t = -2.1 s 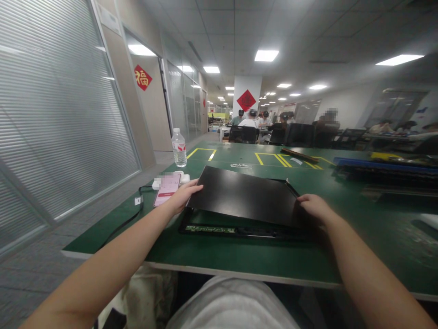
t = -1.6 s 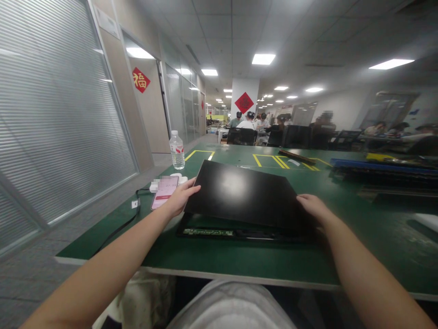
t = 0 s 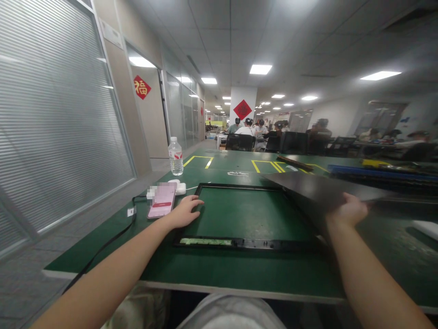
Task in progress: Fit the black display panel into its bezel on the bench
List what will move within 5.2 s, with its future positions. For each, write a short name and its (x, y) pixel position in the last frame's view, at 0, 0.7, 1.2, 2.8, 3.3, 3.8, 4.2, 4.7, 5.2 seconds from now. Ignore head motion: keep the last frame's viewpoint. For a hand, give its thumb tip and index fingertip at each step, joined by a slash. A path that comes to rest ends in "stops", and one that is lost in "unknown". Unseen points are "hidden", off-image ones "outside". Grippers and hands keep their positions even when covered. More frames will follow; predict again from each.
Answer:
black display panel: (323, 187) (321, 191) (316, 192) (310, 180) (270, 183) (263, 191) (246, 193) (236, 194) (241, 199)
left hand: (200, 213)/(205, 204) (200, 213)/(204, 206) (201, 213)/(204, 207) (203, 202)/(205, 198) (192, 183)/(202, 188) (199, 191)/(202, 187) (191, 186)/(194, 182) (187, 185)/(189, 179) (198, 194)/(195, 186)
right hand: (339, 194)/(348, 193) (334, 200)/(341, 199) (328, 205)/(335, 200) (329, 191)/(334, 188) (329, 189)/(325, 181) (319, 191)/(318, 187) (298, 200)/(294, 199) (297, 202)/(292, 201) (301, 203)/(299, 202)

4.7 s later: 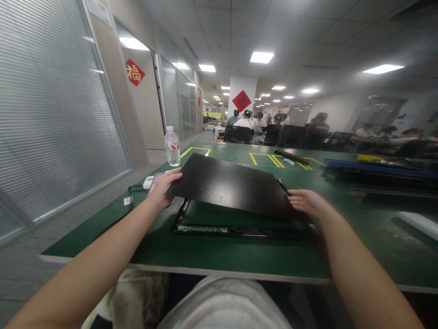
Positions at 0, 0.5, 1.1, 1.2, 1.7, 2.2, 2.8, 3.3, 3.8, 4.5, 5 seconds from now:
black display panel: (233, 186) (237, 190) (239, 194) (238, 194) (240, 197) stops
left hand: (183, 175)/(186, 170) (194, 184)/(191, 177) (197, 189)/(195, 182) (198, 190)/(195, 183) (197, 193)/(196, 186) stops
right hand: (292, 194)/(287, 192) (296, 195)/(293, 194) (298, 196)/(297, 196) (298, 196)/(296, 196) (297, 196)/(295, 195) (297, 198)/(293, 196) stops

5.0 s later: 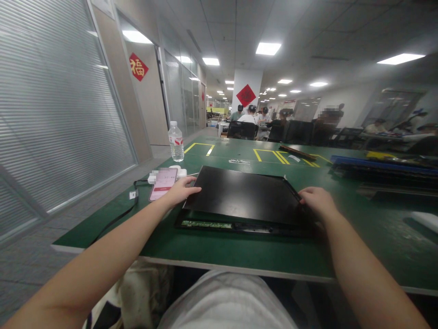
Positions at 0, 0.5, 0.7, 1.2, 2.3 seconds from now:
left hand: (203, 189)/(202, 183) (201, 196)/(199, 192) (201, 196)/(199, 192) (201, 195)/(199, 191) (204, 202)/(205, 186)

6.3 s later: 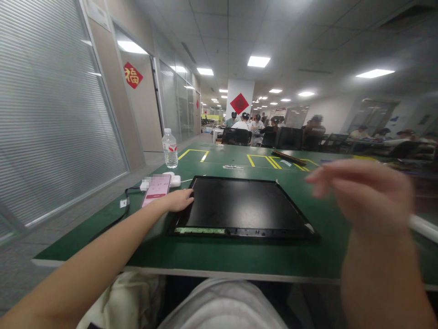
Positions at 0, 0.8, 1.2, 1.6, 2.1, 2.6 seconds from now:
left hand: (194, 199)/(195, 193) (185, 197)/(194, 188) (191, 188)/(193, 179) (193, 186)/(190, 179) (199, 187)/(201, 181) (197, 186)/(200, 181)
right hand: (285, 194)/(281, 184) (290, 204)/(283, 199) stops

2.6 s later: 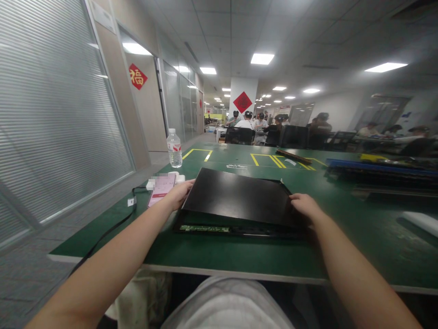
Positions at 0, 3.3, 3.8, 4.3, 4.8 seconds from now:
black display panel: (241, 197) (308, 183) (315, 185) (312, 185) (311, 186)
left hand: (202, 186)/(204, 180) (209, 208)/(209, 198) stops
right hand: (293, 203)/(287, 199) (335, 188)/(341, 187) (330, 195)/(338, 193) (323, 199)/(329, 192) (323, 199)/(327, 190)

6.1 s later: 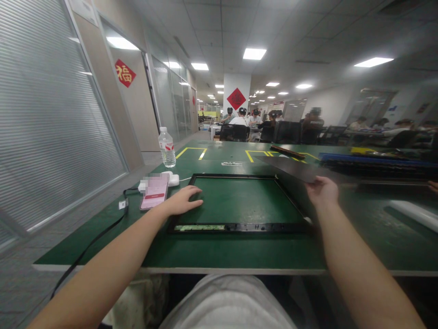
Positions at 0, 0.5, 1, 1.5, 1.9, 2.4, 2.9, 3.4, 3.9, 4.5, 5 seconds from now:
black display panel: (277, 175) (259, 171) (244, 181) (227, 182) (228, 185) (230, 187) (231, 189) (233, 191) (234, 191) stops
left hand: (204, 201)/(203, 193) (186, 173)/(191, 176) (190, 181)/(193, 177) (183, 176)/(185, 170) (186, 179)/(187, 172) (190, 182)/(191, 175) (192, 183)/(192, 178) (195, 186)/(194, 181) (196, 188)/(197, 183) (198, 191)/(197, 186) (199, 190)/(193, 183)

